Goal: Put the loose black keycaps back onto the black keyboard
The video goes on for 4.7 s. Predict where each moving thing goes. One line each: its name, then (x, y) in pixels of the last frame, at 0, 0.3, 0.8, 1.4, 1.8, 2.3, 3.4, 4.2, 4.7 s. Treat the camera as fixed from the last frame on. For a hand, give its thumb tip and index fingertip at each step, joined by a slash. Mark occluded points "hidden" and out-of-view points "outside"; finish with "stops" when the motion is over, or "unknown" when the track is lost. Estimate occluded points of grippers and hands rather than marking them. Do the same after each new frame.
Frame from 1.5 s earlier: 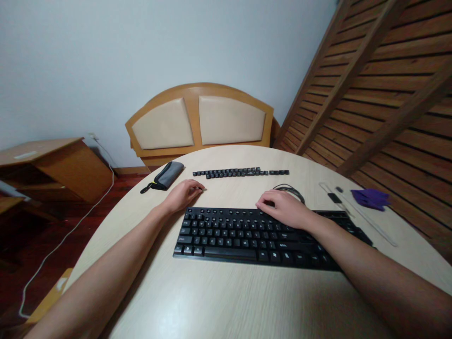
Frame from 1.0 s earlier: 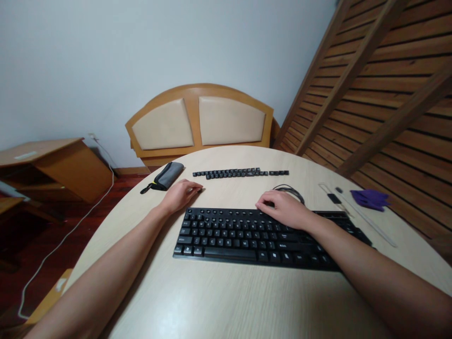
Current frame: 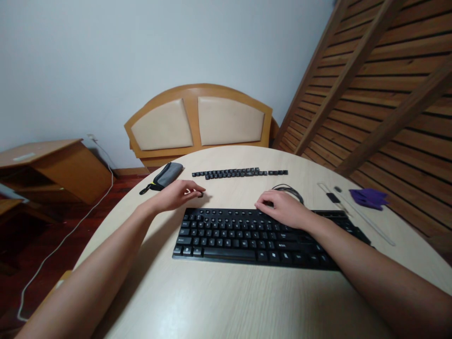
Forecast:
black keycap: (203, 193) (210, 209) (208, 216) stops
left hand: (203, 194)/(206, 193) (209, 211)/(213, 214) (207, 216)/(211, 218) (208, 216)/(211, 219) (206, 218)/(209, 219) (207, 219)/(209, 220) (207, 187)/(210, 183) (206, 187)/(210, 184) (207, 189)/(210, 187)

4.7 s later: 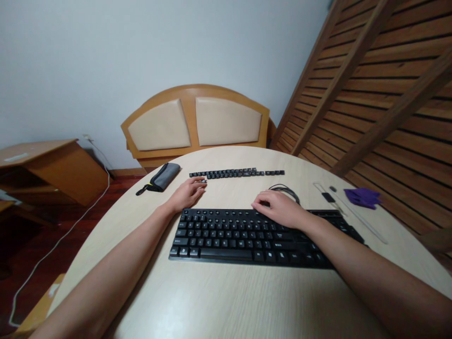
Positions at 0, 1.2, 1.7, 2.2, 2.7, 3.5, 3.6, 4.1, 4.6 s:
black keycap: (203, 182) (207, 204) (210, 216) stops
left hand: (204, 189)/(208, 188) (207, 206)/(209, 206) (208, 218)/(211, 218) (209, 220)/(211, 218) (207, 217)/(210, 219) (206, 218)/(212, 220) (208, 218)/(212, 220) (209, 188)/(209, 188) (209, 186)/(210, 188)

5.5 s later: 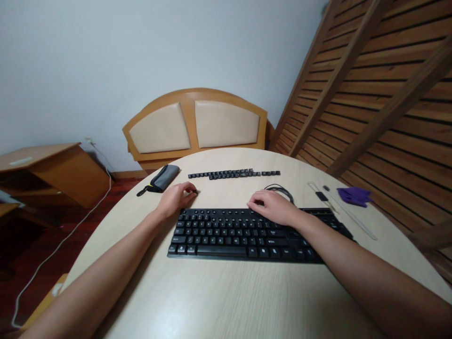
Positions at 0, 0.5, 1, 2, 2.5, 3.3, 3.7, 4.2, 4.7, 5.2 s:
black keycap: (195, 192) (214, 216) (213, 216) (214, 217) (214, 218) hidden hidden hidden hidden hidden
black keycap: (210, 178) (210, 178) (210, 178) (210, 178) (210, 178) (209, 177) (208, 182) (216, 212) (216, 217) (216, 217)
left hand: (196, 193)/(196, 191) (214, 219)/(219, 216) (212, 217)/(216, 216) (213, 218)/(214, 220) (216, 228)/(218, 216) (216, 239)/(215, 213) (215, 240)/(217, 217) (214, 242)/(214, 222) stops
right hand: (248, 203)/(252, 210) (248, 204)/(251, 209) (249, 203)/(252, 210) (249, 203)/(251, 209) (247, 203)/(251, 209) (211, 179)/(211, 174) (209, 185)/(209, 184) (219, 213)/(216, 215) stops

